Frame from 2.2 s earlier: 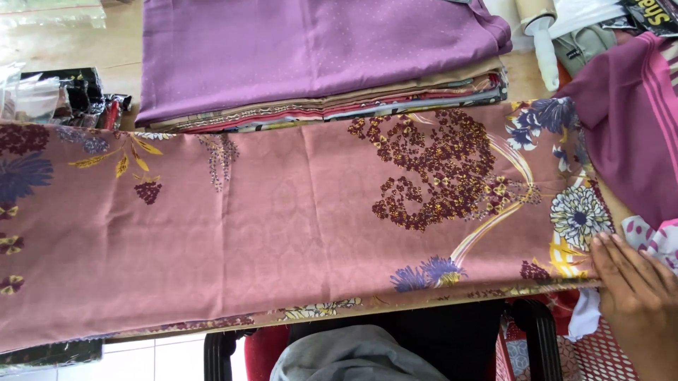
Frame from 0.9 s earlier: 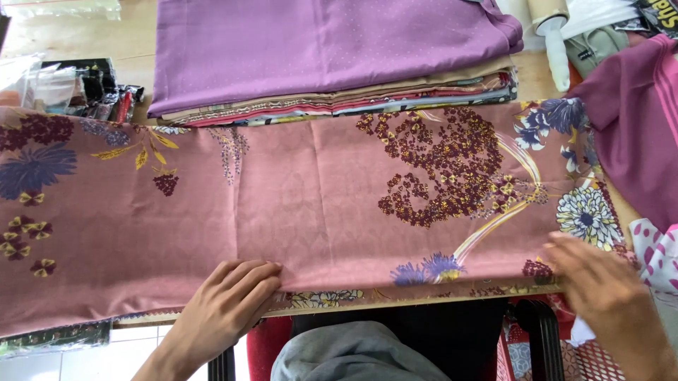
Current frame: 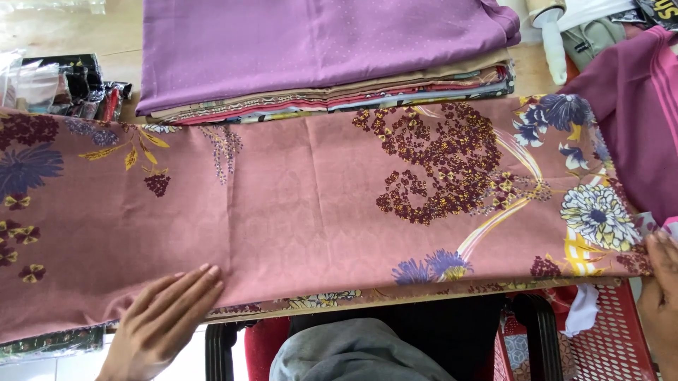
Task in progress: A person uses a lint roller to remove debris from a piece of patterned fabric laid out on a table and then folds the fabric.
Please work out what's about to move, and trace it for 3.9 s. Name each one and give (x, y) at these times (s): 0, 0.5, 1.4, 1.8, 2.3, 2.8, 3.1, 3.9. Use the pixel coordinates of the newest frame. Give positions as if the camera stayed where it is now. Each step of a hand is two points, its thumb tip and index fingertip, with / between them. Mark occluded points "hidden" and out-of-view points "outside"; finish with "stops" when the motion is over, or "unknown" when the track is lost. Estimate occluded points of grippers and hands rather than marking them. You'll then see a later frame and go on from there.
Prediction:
left hand: (200, 306)/(221, 288) outside/(219, 304) (282, 262)/(286, 230) (355, 213)/(346, 160) (429, 147)/(415, 108) (417, 122)/(407, 106) (415, 176)/(416, 136) (298, 240)/(284, 187)
right hand: (656, 266)/(653, 236) (647, 281)/(647, 250) (575, 229)/(585, 174) (482, 163)/(488, 121) (490, 119)/(500, 107) (507, 102)/(536, 89) (426, 175)/(425, 133) (428, 222)/(437, 172)

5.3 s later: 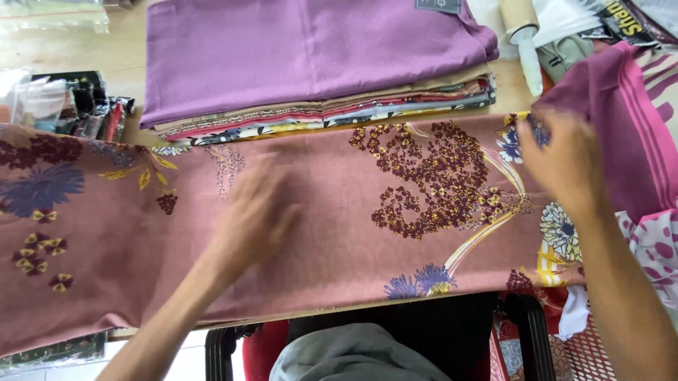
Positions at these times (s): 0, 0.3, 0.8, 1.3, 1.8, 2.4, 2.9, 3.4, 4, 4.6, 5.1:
lint roller: (521, 32) (521, 26) (426, 142) (381, 181) (545, 152) (478, 180) (397, 244) (567, 206) (550, 218) (434, 306) (549, 274)
left hand: (295, 211)/(287, 169) (340, 191)/(339, 141) (338, 201)/(330, 143) (336, 193)/(328, 136) (337, 196)/(326, 138) (343, 213)/(332, 149) (356, 234)/(347, 163) (355, 236)/(359, 173) (364, 270)/(364, 185) (369, 300)/(378, 203) (370, 306)/(377, 204)
right hand: (521, 125)/(530, 128) (512, 60)/(534, 68) (421, 177)/(442, 167) (385, 211)/(398, 210) (534, 180)/(549, 193) (480, 211)/(494, 220) (416, 271)/(435, 266) (554, 238)/(574, 248) (543, 252)/(559, 263) (444, 344)/(457, 336) (534, 315)/(557, 315)

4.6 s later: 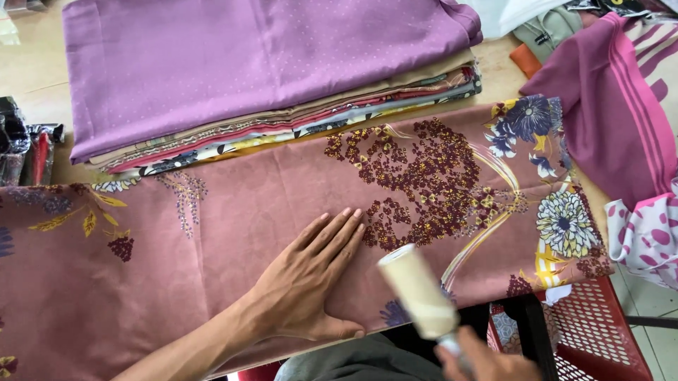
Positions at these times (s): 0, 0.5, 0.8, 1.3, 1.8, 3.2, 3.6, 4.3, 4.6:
lint roller: (432, 315) (547, 270) (442, 317) (532, 257) (539, 218) (409, 198) (565, 152) (311, 247) (537, 192)
left hand: (367, 335)/(365, 226) (368, 343)/(365, 229) (367, 343)/(366, 229) (363, 329)/(360, 222) (341, 266)/(322, 186) (314, 221)/(290, 155) (312, 220)/(288, 157) (217, 279)/(181, 234) (217, 280)/(181, 236)
right hand: (446, 351)/(458, 341) (534, 313)/(555, 309) (458, 353)/(474, 343) (530, 301)/(551, 298) (531, 252)/(553, 256) (423, 230)/(437, 225) (551, 176)/(565, 193) (313, 285)/(343, 276) (525, 217)/(536, 234)

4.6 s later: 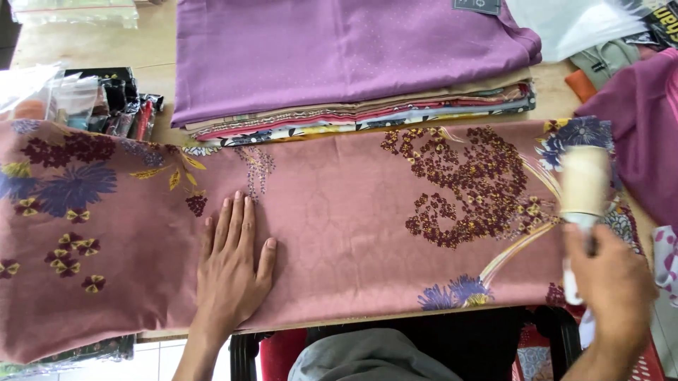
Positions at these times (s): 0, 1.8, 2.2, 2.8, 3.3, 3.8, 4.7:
lint roller: (583, 206) (529, 300) (580, 294) (586, 292) (403, 269) (589, 238) (537, 218)
left hand: (272, 242)/(247, 198) (342, 295)/(316, 223) (346, 302)/(322, 227) (363, 306)/(334, 220) (336, 268)/(316, 208) (321, 254)/(300, 203) (309, 247)/(292, 198)
right hand: (568, 229)/(578, 249) (519, 338)/(531, 334) (562, 324)/(576, 327) (570, 325)/(582, 329) (416, 305)/(433, 304) (573, 263)/(585, 281) (528, 245)/(538, 257)

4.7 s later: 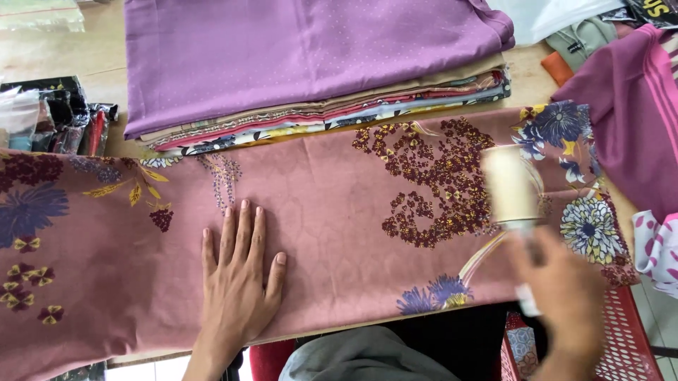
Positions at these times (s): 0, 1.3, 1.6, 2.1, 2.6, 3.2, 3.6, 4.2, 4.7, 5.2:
lint roller: (515, 212) (506, 158) (382, 217) (559, 160) (490, 205) (403, 273) (601, 217) (500, 286) (609, 243) (238, 230)
left hand: (281, 258)/(259, 209) (307, 194)/(287, 144) (304, 196)/(290, 145) (316, 208)/(295, 156) (335, 230)/(311, 167) (356, 276)/(350, 200) (354, 280)/(355, 207) (371, 324)/(370, 223) (315, 266)/(312, 205) (153, 187)/(156, 163)
right hand: (506, 240)/(518, 250) (498, 189)/(520, 201) (393, 244)/(412, 239) (542, 186)/(559, 204) (486, 237)/(505, 240) (423, 303)/(439, 292) (588, 243)/(605, 260) (501, 327)/(521, 318) (592, 278)/(609, 288) (268, 251)/(280, 237)

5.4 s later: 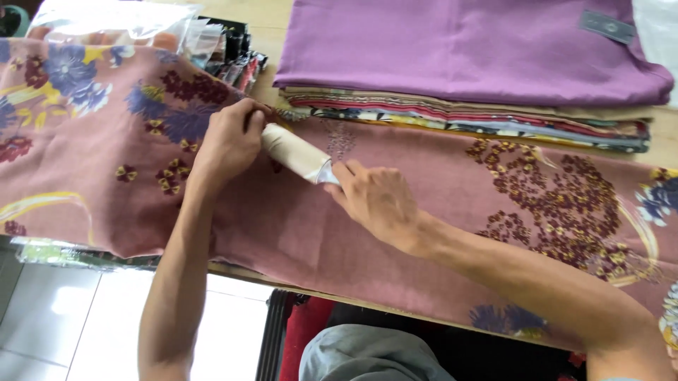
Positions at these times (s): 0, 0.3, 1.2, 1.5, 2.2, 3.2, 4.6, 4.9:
lint roller: (311, 164) (302, 179) (268, 288) (290, 212) (299, 187) (282, 228) (292, 197) (300, 166)
left hand: (263, 116)/(275, 114) (257, 126)/(273, 119) (268, 140)/(273, 130) (260, 134)/(271, 131) (265, 200)/(262, 179) (259, 272)/(257, 256) stops
right hand: (330, 192)/(341, 185) (325, 206)/(331, 196) (300, 291)/(296, 271) (316, 238)/(313, 218) (326, 212)/(324, 199) (317, 234)/(316, 221) (326, 211)/(320, 187) (332, 189)/(327, 164)

